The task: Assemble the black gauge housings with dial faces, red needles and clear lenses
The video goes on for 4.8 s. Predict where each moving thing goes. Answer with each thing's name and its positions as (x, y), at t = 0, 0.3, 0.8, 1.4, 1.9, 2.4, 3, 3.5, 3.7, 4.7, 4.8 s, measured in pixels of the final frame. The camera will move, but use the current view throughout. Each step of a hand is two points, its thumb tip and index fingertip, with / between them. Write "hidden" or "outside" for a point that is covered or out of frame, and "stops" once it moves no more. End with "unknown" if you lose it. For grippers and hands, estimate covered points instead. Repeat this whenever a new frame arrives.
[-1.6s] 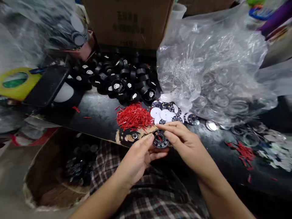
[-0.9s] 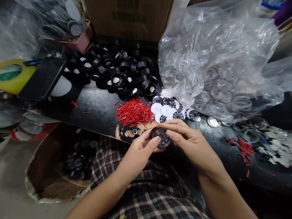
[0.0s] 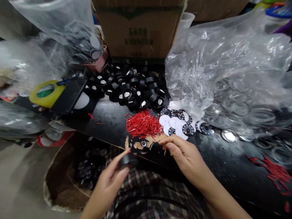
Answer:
black gauge housing: (127, 96) (127, 96) (128, 94) (119, 95) (155, 135) (163, 140) (163, 152) (145, 148) (140, 144) (149, 142) (149, 142)
black printed dial face: hidden hidden hidden (189, 128) (174, 140) (166, 142) (165, 155) (146, 149) (140, 144) (150, 142) (150, 142)
left hand: (126, 163)/(128, 148) (119, 127)/(118, 116) (128, 98)/(123, 89) (123, 101)/(116, 90) (149, 131)/(155, 126) (160, 141)/(162, 130) (163, 156)/(166, 145) (146, 148)/(148, 140) (140, 144)/(142, 137) (150, 142)/(150, 136) (150, 142)/(151, 136)
right hand: (165, 141)/(159, 146) (152, 147)/(151, 153) (154, 150)/(152, 157) (190, 130)/(190, 124) (173, 136)/(170, 132) (170, 136)/(172, 137) (169, 151)/(166, 146) (163, 137)/(160, 137) (160, 134)/(162, 134) (161, 143)/(160, 142) (163, 145)/(162, 143)

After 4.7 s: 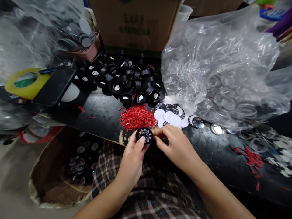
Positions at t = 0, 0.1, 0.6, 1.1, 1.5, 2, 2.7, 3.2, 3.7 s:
black gauge housing: (144, 136) (144, 136) (153, 133) (153, 137) (153, 136) (158, 134) (165, 134) (163, 133) (161, 133)
black printed dial face: (145, 136) (145, 136) (154, 134) (154, 136) (155, 138) (159, 136) (165, 134) (163, 133) (161, 133)
red gauge needle: (154, 136) (155, 138) (154, 138) (155, 142) (156, 137) (163, 134) (165, 134) (163, 134) (161, 132)
clear round lens: hidden hidden hidden hidden hidden hidden (179, 125) (166, 132) (171, 131)
left hand: (144, 136)/(145, 131) (145, 136)/(146, 130) (155, 137)/(155, 129) (156, 141)/(156, 134) (155, 139)/(155, 128) (157, 138)/(154, 127) (160, 130)/(166, 126) (157, 130)/(165, 128) (155, 130)/(163, 128)
right hand: (156, 138)/(154, 136) (157, 139)/(157, 138) (159, 138)/(159, 142) (161, 142)/(162, 150) (163, 139)/(160, 141) (167, 136)/(167, 140) (185, 124)/(179, 117) (173, 130)/(167, 122) (179, 129)/(173, 121)

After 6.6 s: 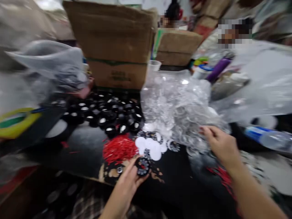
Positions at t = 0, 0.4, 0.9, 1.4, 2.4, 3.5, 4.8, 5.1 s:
black gauge housing: (143, 165) (145, 166) (145, 164) (145, 165) (140, 176) hidden hidden hidden
black printed dial face: (143, 165) (145, 166) (145, 164) (145, 165) (140, 178) hidden hidden hidden
red gauge needle: (143, 166) (145, 166) (145, 164) (145, 165) (140, 177) hidden hidden hidden
clear round lens: hidden (169, 152) (155, 158) (154, 158) (140, 178) hidden hidden hidden
black gauge housing: (111, 131) (111, 131) (111, 131) (111, 131) (111, 131) (130, 166) (135, 163) (138, 169)
black printed dial face: hidden hidden hidden hidden hidden hidden (135, 165) (138, 171)
left hand: (135, 165)/(140, 157) (138, 164)/(142, 156) (138, 162)/(145, 156) (139, 162)/(145, 156) (141, 177)/(144, 162) (127, 176)/(126, 152) (131, 164)/(134, 154) (138, 171)/(139, 159)
right hand: (205, 129)/(200, 130) (177, 145)/(168, 146) (160, 157)/(156, 148) (161, 158)/(156, 149) (143, 157)/(142, 171) (131, 160)/(132, 167) (140, 160)/(136, 158) (140, 165)/(142, 163)

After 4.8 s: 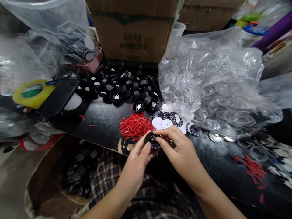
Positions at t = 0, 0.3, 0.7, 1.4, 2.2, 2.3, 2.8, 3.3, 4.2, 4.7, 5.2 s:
black gauge housing: (152, 141) (155, 147) (143, 146) (139, 136) (150, 139) (149, 140) (150, 139) (154, 140) (155, 141) (151, 139) (156, 145)
black printed dial face: (155, 142) (156, 148) (143, 146) (139, 136) (151, 140) (151, 142) (151, 141) (157, 142) (158, 141) (152, 139) (156, 145)
red gauge needle: hidden hidden hidden (150, 135) (150, 143) (150, 144) (150, 140) (157, 141) (158, 141) (152, 139) (156, 144)
clear round lens: hidden hidden hidden hidden hidden hidden hidden hidden (207, 121) (171, 138) (157, 144)
left hand: (150, 141)/(152, 132) (157, 148)/(158, 138) (144, 145)/(146, 139) (138, 135)/(142, 131) (152, 143)/(151, 135) (151, 145)/(151, 136) (152, 144)/(151, 131) (153, 142)/(152, 131) (155, 142)/(155, 131) (145, 137)/(153, 134) (158, 144)/(158, 133)
right hand: (160, 138)/(156, 136) (159, 143)/(161, 142) (158, 139)/(155, 140) (151, 138)/(152, 138) (156, 142)/(157, 150) (156, 144)/(157, 152) (156, 143)/(154, 143) (176, 129)/(173, 132) (206, 122)/(199, 117) (180, 137)/(172, 130) (165, 144)/(158, 133)

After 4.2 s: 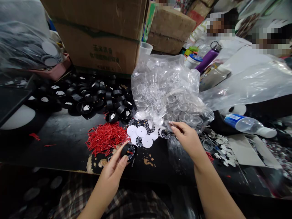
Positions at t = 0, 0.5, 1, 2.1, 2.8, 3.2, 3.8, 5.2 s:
black printed dial face: (130, 153) (123, 152) (127, 157) hidden hidden hidden hidden hidden
red gauge needle: (130, 152) (123, 152) (127, 156) hidden hidden hidden hidden hidden
clear round lens: (170, 126) (140, 147) (127, 156) hidden hidden hidden hidden hidden
black gauge housing: (112, 117) (112, 117) (112, 117) (112, 117) (110, 161) (119, 148) (128, 153) (106, 160)
black printed dial face: hidden hidden hidden hidden (145, 133) (130, 148) (129, 155) (105, 160)
left hand: (126, 155)/(127, 142) (115, 152)/(124, 147) (128, 156)/(130, 145) (107, 126)/(100, 115) (102, 153)/(112, 146) (110, 144)/(119, 137) (124, 153)/(126, 142) (103, 160)/(107, 153)
right hand: (169, 127)/(165, 123) (147, 146)/(141, 139) (135, 155)/(128, 144) (117, 164)/(114, 168) (145, 132)/(144, 131) (132, 151)/(129, 139) (133, 148)/(133, 149) (119, 154)/(119, 157)

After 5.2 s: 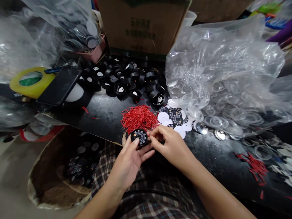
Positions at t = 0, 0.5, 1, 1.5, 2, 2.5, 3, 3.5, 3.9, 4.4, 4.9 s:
black gauge housing: (139, 138) (144, 139) (153, 136) (153, 139) (153, 137) (161, 139) (163, 139) (161, 137) (164, 139) (165, 139) (165, 144)
black printed dial face: (139, 138) (144, 139) (154, 137) (155, 142) (155, 139) (164, 140) (164, 140) (161, 137) (164, 139) (165, 139) (166, 144)
red gauge needle: (149, 137) (157, 137) (156, 139) (156, 144) (155, 138) (166, 139) (164, 139) (161, 137) (164, 138) (165, 139) (166, 144)
clear round lens: hidden hidden hidden hidden hidden hidden (203, 118) (162, 136) (164, 138) (165, 139) (166, 144)
left hand: (139, 138)/(141, 133) (142, 137)/(141, 127) (154, 139)/(154, 129) (155, 144)/(156, 135) (156, 142)/(154, 129) (160, 141)/(158, 130) (160, 136)/(161, 130) (161, 136)/(164, 129) (164, 138)/(167, 132) (161, 137)/(167, 133) (166, 144)/(167, 132)
right hand: (151, 136)/(151, 139) (158, 138)/(159, 142) (160, 140)/(160, 145) (161, 144)/(162, 151) (161, 141)/(158, 141) (177, 131)/(174, 134) (204, 119)/(200, 117) (170, 144)/(164, 130) (173, 140)/(167, 130) (175, 139)/(168, 128) (175, 138)/(168, 135)

